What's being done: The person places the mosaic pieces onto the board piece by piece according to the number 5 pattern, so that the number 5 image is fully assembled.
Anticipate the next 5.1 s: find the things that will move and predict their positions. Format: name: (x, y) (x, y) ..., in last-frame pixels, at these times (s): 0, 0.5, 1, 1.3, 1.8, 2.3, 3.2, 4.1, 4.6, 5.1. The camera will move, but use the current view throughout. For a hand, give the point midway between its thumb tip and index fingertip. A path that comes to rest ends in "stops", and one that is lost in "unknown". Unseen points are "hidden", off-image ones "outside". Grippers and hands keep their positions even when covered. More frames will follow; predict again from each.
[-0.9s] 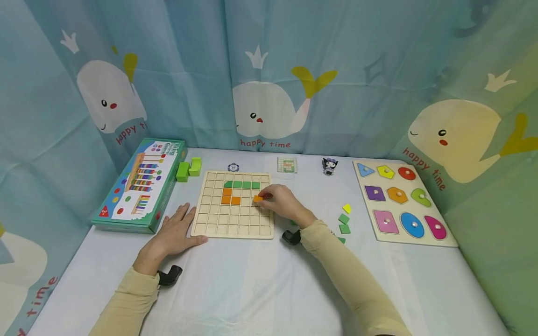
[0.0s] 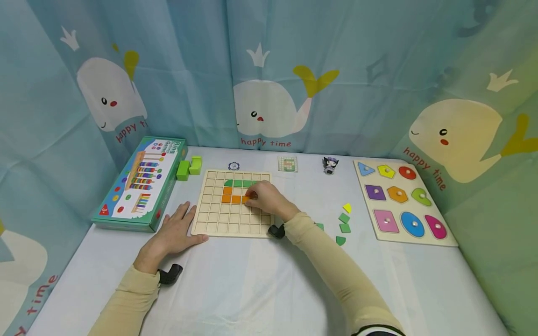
yellow quarter-circle tile: (347, 207) (347, 207) (347, 207) (347, 207) (347, 206) (347, 206) (335, 198) (260, 197) (254, 198) (255, 200)
right hand: (256, 201) (257, 199) (289, 200) (324, 198) (357, 206) (358, 208) (346, 200) (271, 199) (264, 201) (280, 202)

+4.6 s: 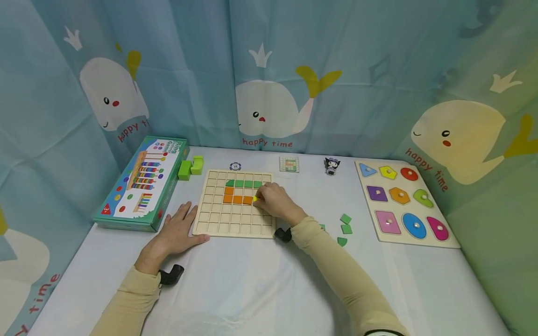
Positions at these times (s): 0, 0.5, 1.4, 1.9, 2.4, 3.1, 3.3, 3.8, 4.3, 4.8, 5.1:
green square tile: (346, 219) (346, 219) (345, 219) (345, 219) (325, 207) (273, 209) (265, 209) (257, 209) stops
right hand: (266, 201) (281, 202) (353, 217) (355, 219) (334, 209) (282, 209) (274, 210) (266, 210) (269, 209) (322, 209) (346, 214)

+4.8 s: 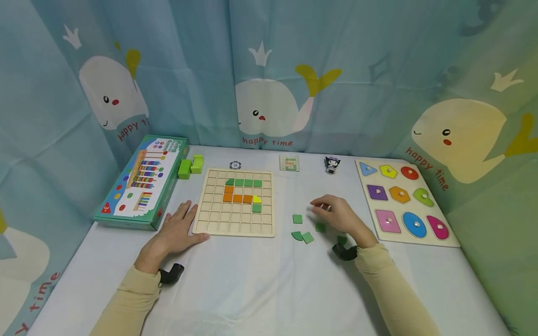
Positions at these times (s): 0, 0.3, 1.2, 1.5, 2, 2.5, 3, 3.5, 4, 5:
green square tile: (346, 228) (346, 228) (344, 225) (328, 217) (282, 216) (259, 217) stops
right hand: (322, 208) (346, 213) (355, 227) (339, 218) (293, 217) (268, 218) (265, 219) (270, 220) (308, 222) (350, 242)

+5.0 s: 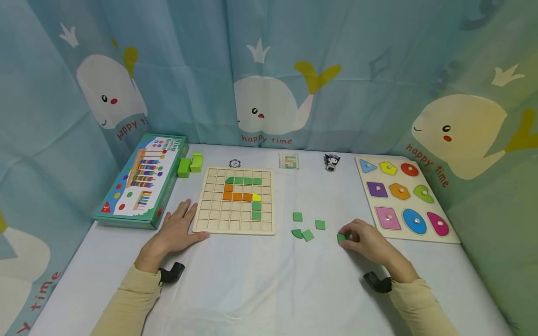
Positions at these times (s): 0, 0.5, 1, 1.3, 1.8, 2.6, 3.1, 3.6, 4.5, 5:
green quarter-circle tile: (341, 238) (325, 230) (279, 226) (262, 226) (255, 225) stops
green square tile: (320, 224) (320, 224) (320, 224) (320, 224) (320, 224) (320, 224) (320, 225) (319, 225) (270, 226) (246, 225)
right hand: (350, 240) (337, 232) (288, 229) (271, 228) (265, 226) (307, 218) (331, 226) (329, 227) (280, 227) (256, 226)

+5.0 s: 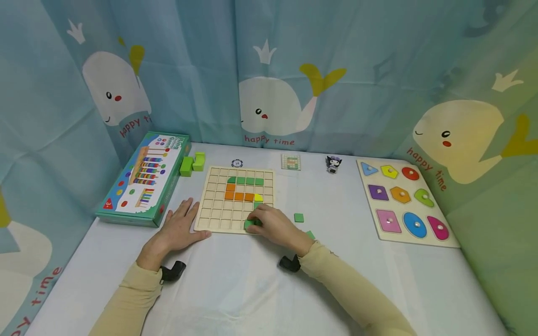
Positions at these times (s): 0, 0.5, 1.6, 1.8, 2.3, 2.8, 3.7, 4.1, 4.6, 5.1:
green square tile: (310, 234) (310, 234) (310, 234) (310, 236) (309, 229) (276, 222) (236, 224) stops
right hand: (258, 226) (255, 226) (320, 232) (320, 237) (319, 232) (286, 224) (246, 226) (245, 226) (283, 224) (308, 235)

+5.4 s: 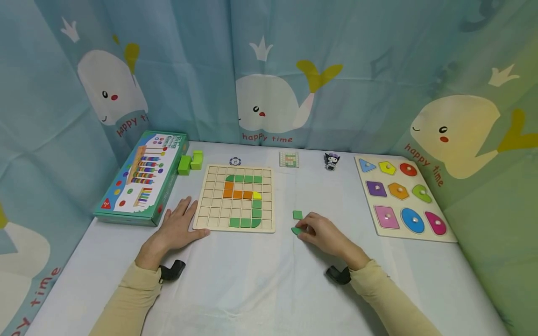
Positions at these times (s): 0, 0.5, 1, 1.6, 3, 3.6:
green quarter-circle tile: (296, 231) (281, 225) (243, 221) (225, 221) stops
green square tile: (298, 215) (298, 215) (298, 215) (298, 215) (297, 214) (287, 211)
right hand: (307, 233) (292, 227) (253, 224) (233, 224) (305, 214) (299, 212)

